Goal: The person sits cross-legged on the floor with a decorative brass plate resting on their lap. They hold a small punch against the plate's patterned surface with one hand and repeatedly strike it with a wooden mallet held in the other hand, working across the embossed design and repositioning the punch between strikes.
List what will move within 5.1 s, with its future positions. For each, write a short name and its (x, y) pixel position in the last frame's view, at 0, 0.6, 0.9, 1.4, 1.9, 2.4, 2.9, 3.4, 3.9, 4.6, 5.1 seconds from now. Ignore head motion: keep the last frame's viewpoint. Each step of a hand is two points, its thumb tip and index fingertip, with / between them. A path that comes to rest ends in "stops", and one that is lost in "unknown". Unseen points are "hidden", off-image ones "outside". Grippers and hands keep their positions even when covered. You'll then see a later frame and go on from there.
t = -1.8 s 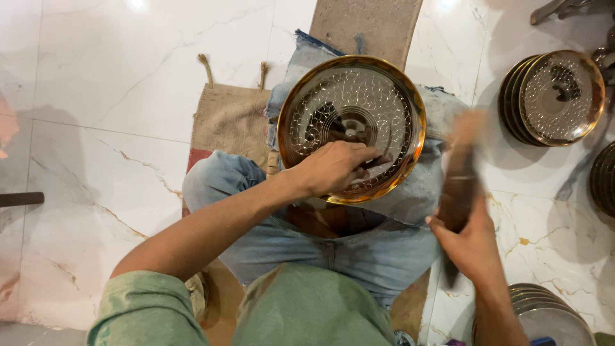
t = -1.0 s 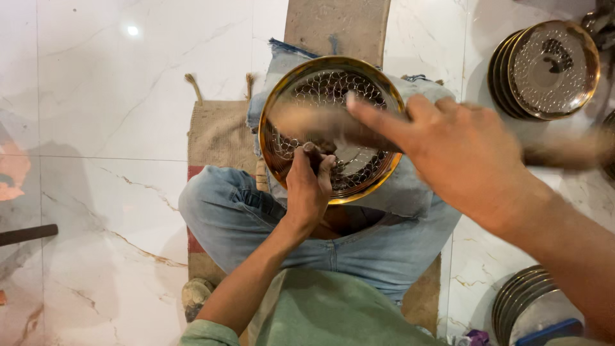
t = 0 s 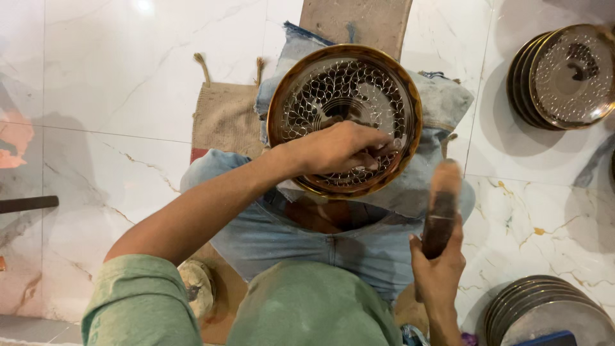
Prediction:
wooden mallet: (437, 229) (453, 201) (455, 167) (426, 120) (481, 152) (466, 194) (462, 213) (473, 167) (471, 161) (478, 165) (503, 168)
small metal punch: (382, 151) (382, 159) (336, 126) (316, 145) (341, 136) (382, 153) (385, 156) (370, 139) (320, 136) (344, 131) (363, 135)
left hand: (375, 167)/(387, 149) (366, 169)/(391, 156) (344, 134)/(346, 113) (336, 144)/(321, 141) (345, 145)/(346, 126) (364, 165)/(384, 147) (368, 167)/(396, 153) (365, 155)/(384, 131) (340, 141)/(328, 136) (352, 143)/(357, 120) (359, 150)/(381, 126)
right hand: (411, 238)/(455, 209) (424, 213)/(469, 183) (445, 188)/(462, 131) (408, 135)/(388, 68) (445, 156)/(423, 84) (430, 201)/(479, 176) (421, 218)/(485, 203) (428, 186)/(461, 145) (442, 155)/(411, 96) (439, 159)/(450, 94) (437, 183)/(499, 156)

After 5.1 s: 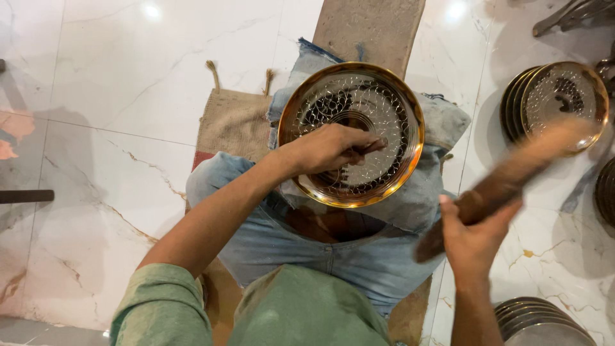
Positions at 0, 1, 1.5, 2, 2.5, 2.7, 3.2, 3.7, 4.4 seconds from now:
wooden mallet: (498, 187) (435, 214) (445, 180) (427, 150) (444, 156) (475, 211) (455, 224) (434, 170) (448, 204)
small metal punch: (366, 149) (382, 167) (372, 149) (280, 124) (306, 158) (282, 139) (365, 158) (334, 156) (357, 156)
left hand: (361, 162)/(384, 141) (370, 173)/(395, 163) (360, 162)/(384, 145) (305, 128)/(292, 119) (327, 162)/(316, 153) (307, 147)/(296, 134) (361, 176)/(380, 151) (344, 163)/(337, 144) (354, 172)/(368, 153)
right hand: (435, 198)/(494, 175) (422, 217)/(459, 188) (435, 197)/(458, 154) (409, 162)/(437, 107) (415, 167)/(463, 137) (432, 211)/(474, 201) (421, 238)/(457, 223) (448, 199)/(418, 135) (439, 213)/(458, 163)

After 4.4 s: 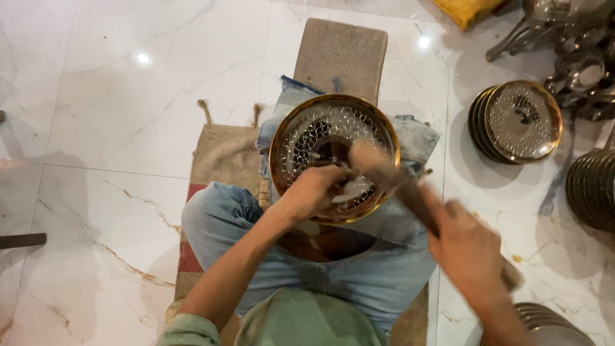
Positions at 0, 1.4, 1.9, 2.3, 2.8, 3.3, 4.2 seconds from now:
wooden mallet: (430, 213) (417, 218) (419, 220) (419, 219) (433, 253) (464, 247) (407, 159)
small metal punch: (343, 176) (360, 176) (327, 160) (298, 142) (365, 181) (371, 192) (309, 180)
left hand: (341, 191)/(353, 173) (397, 201)/(381, 173) (358, 178)/(344, 155) (324, 163)/(313, 143) (356, 195)/(376, 173) (355, 201)/(381, 188) (324, 181)/(314, 175)
right hand: (424, 223)/(434, 175) (398, 224)/(416, 200) (401, 222)/(416, 202) (402, 222)/(418, 201) (406, 259)/(447, 237) (417, 247)/(466, 232) (397, 169)/(347, 125)

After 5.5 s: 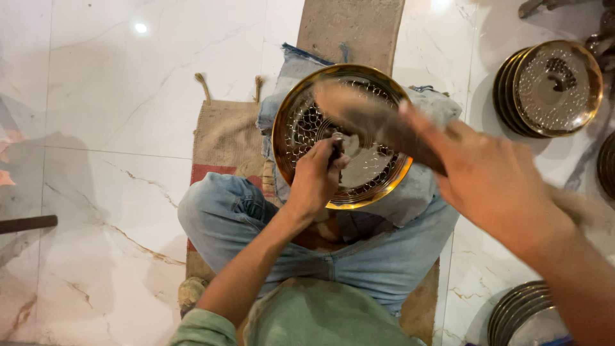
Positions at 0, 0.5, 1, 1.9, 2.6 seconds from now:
wooden mallet: (452, 154) (472, 195) (460, 205) (412, 153) (405, 123)
small metal punch: (334, 150) (373, 165) (369, 164) (320, 163) (317, 165)
left hand: (346, 157)/(341, 140) (362, 175)/(384, 157) (360, 179)/(382, 154) (332, 169)/(321, 159) (333, 166)/(319, 162)
right hand: (454, 164)/(406, 122) (428, 212)/(466, 180) (432, 217)/(487, 184) (428, 174)/(378, 126) (400, 160)/(380, 87)

